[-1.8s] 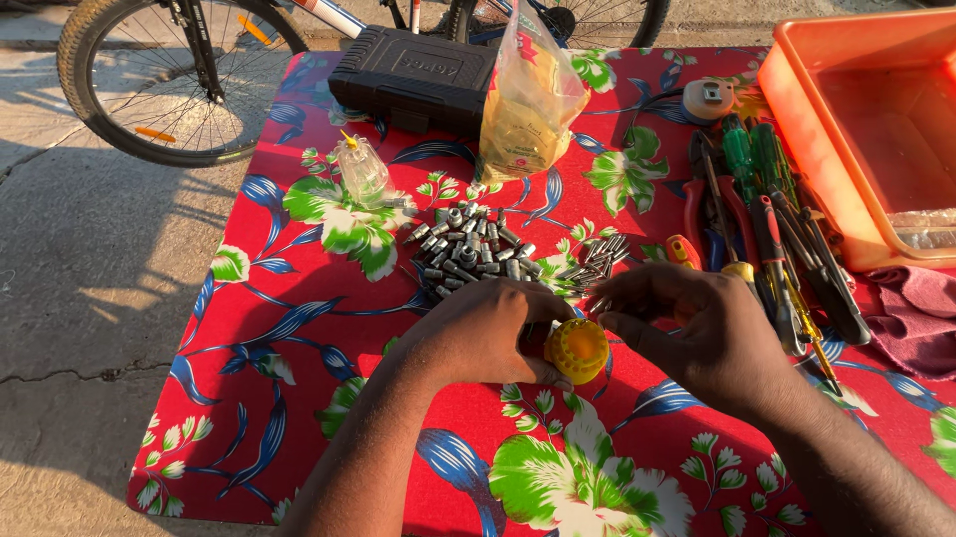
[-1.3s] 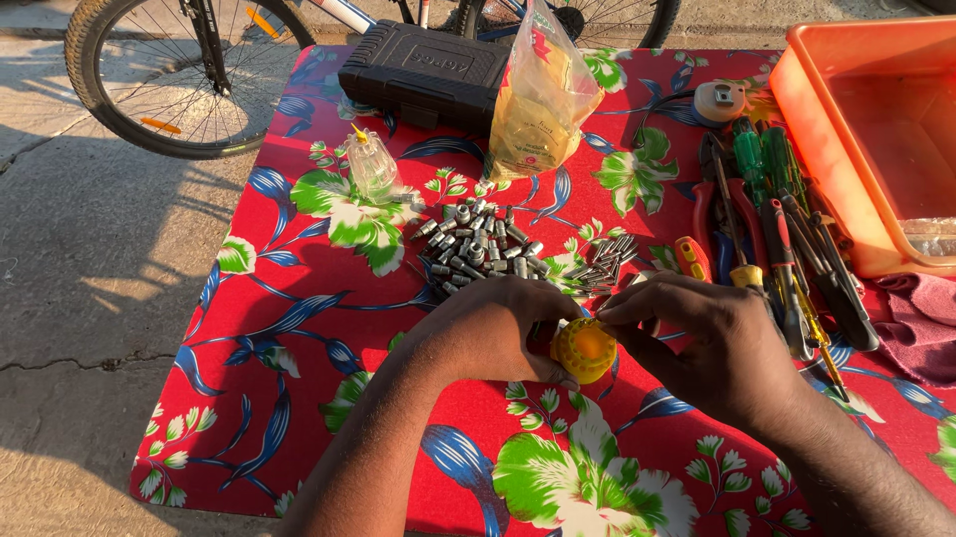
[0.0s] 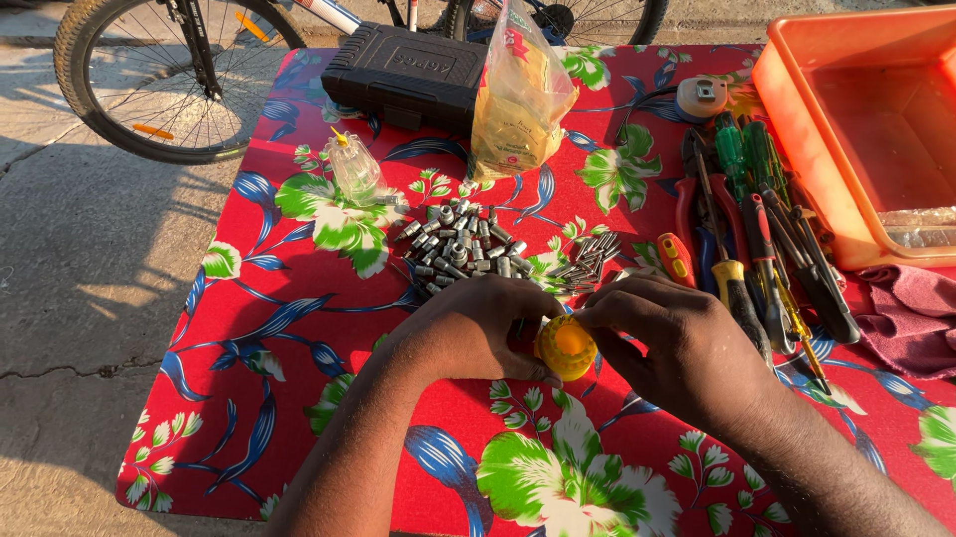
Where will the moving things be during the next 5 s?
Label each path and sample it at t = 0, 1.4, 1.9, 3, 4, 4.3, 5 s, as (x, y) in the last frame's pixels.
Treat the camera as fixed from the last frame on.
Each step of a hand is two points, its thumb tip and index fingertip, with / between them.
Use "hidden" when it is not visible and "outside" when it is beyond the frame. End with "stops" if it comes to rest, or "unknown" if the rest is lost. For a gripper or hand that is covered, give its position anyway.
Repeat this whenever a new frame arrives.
small metal screwdriver bit: hidden hidden hidden (591, 322) (539, 331) stops
left hand: (551, 386)/(560, 328) (545, 387)/(548, 330) (548, 389)/(550, 328) (547, 393)/(559, 332) (534, 403)/(554, 335) (537, 397)/(560, 336) (536, 394)/(547, 334)
right hand: (595, 344)/(586, 323) (608, 309)/(614, 279) (592, 315)/(607, 293) (615, 352)/(601, 328) (568, 348)/(557, 327) (561, 349)/(547, 324) (559, 351)/(549, 330)

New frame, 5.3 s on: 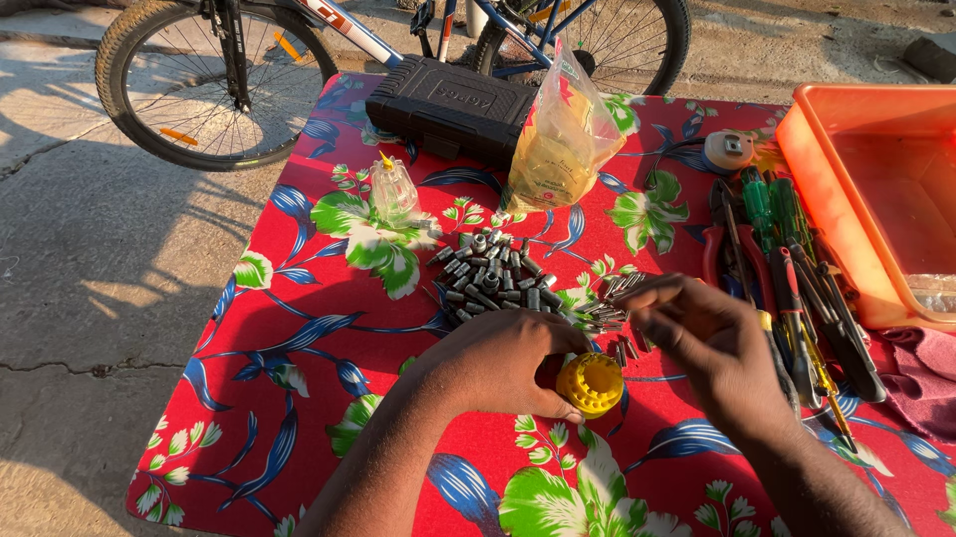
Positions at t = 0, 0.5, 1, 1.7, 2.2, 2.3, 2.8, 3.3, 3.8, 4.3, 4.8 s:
small metal screwdriver bit: hidden hidden hidden hidden (614, 298) (609, 317) (577, 365) hidden hidden hidden hidden
right hand: (640, 320)/(628, 309) (620, 326)/(615, 303) (609, 332)/(612, 311) (596, 322)/(603, 301) (638, 310)/(622, 291) (635, 323)/(623, 308) (604, 372)/(587, 347) (598, 371)/(578, 351) (668, 296)/(659, 275) (628, 404)/(586, 365) (660, 302)/(657, 277)

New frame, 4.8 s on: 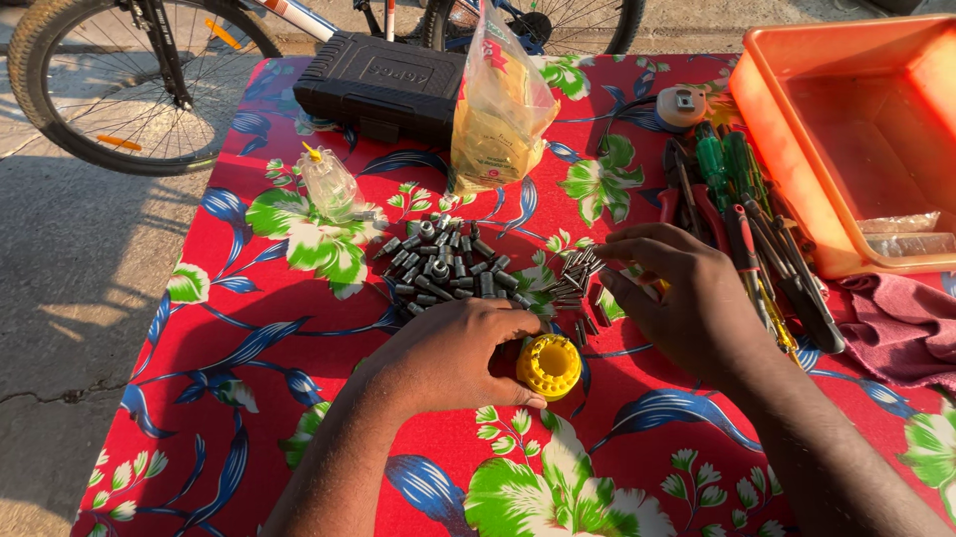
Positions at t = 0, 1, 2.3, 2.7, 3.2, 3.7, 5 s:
small metal screwdriver bit: hidden hidden (583, 312) (581, 312) (571, 339) (569, 348) (577, 351)
right hand: (609, 282)/(605, 256) (579, 292)/(585, 274) (600, 311)/(602, 300) (596, 321)/(594, 296) (598, 348)/(587, 329) (601, 371)/(582, 340) (584, 302)/(583, 276)

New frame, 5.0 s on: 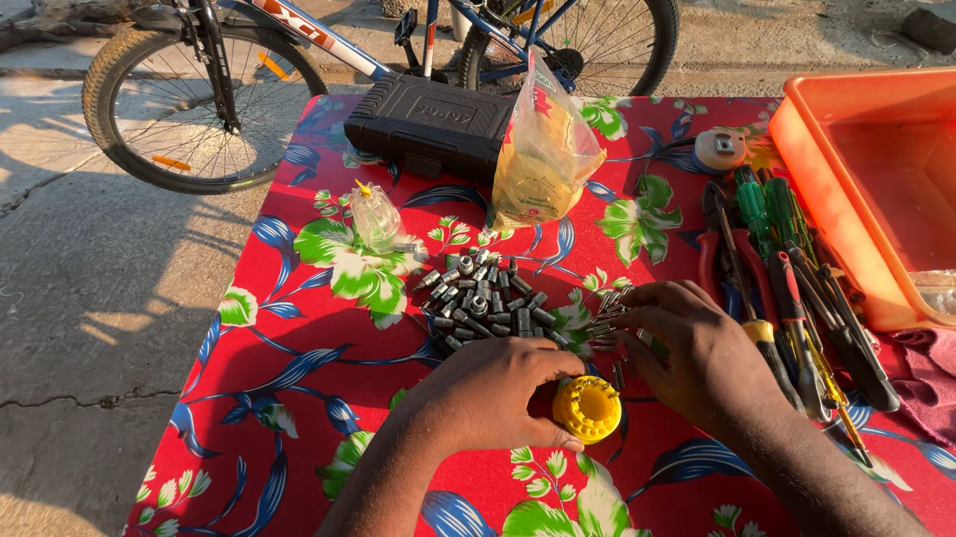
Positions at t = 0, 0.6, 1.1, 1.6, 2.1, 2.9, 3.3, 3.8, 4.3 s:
small metal screwdriver bit: hidden hidden hidden hidden (611, 339) (615, 402) (611, 402) stops
left hand: (573, 453)/(577, 374) (573, 453)/(575, 379) (574, 454)/(572, 377) (572, 450)/(573, 374) (569, 449)/(580, 379) (561, 453)/(574, 384) (556, 454)/(574, 395) (557, 457)/(574, 393) (559, 451)/(579, 388)
right hand: (622, 343)/(623, 316) (600, 338)/(623, 322) (612, 341)/(614, 325) (621, 348)/(625, 331) (641, 357)/(629, 338) (650, 421)/(633, 404) (645, 426)/(628, 402) (645, 428)/(619, 396) (650, 430)/(629, 404)

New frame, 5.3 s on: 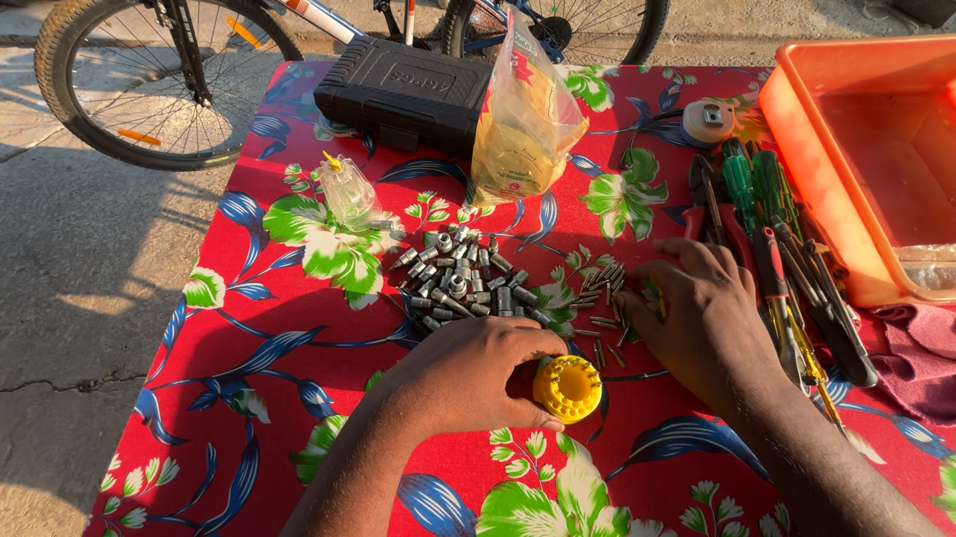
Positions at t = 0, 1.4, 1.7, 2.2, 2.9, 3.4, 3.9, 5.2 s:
small metal screwdriver bit: hidden hidden (601, 323) (590, 348) (590, 382) (591, 395) (592, 396) hidden
left hand: (554, 434)/(560, 358) (559, 435)/(555, 355) (551, 432)/(562, 356) (534, 432)/(560, 367) (543, 438)/(557, 377) stops
right hand: (627, 304)/(640, 272) (627, 307)/(631, 288) (618, 336)/(622, 317) (612, 359)/(603, 336) (616, 405)/(604, 377) (620, 411)/(588, 372) (618, 406)/(592, 373) (642, 304)/(650, 290)

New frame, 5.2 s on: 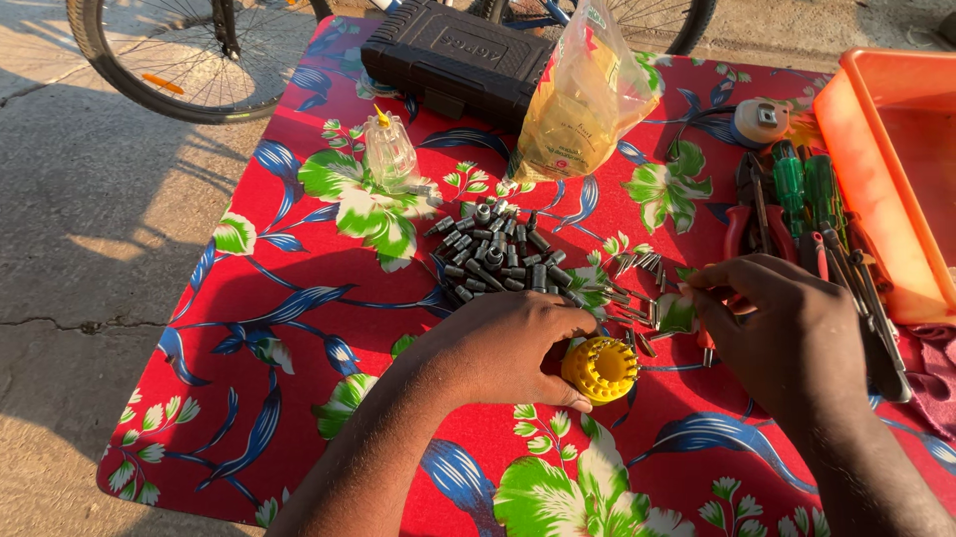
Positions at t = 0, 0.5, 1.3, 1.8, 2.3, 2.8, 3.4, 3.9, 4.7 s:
small metal screwdriver bit: hidden hidden hidden (646, 304) (659, 339) (602, 371) (591, 369) (604, 368) hidden
left hand: (584, 417)/(590, 332) (578, 418)/(587, 337) (582, 422)/(591, 340) (578, 416)/(593, 342) (579, 418)/(586, 357) (579, 418)/(595, 355) (579, 421)/(594, 352) stops
right hand: (692, 295)/(701, 282) (639, 282)/(639, 228) (649, 276)/(655, 245) (669, 319)/(653, 288) (670, 357)/(681, 330) (621, 383)/(617, 360) (610, 392)/(607, 362) (624, 377)/(622, 360) (642, 347)/(631, 326)

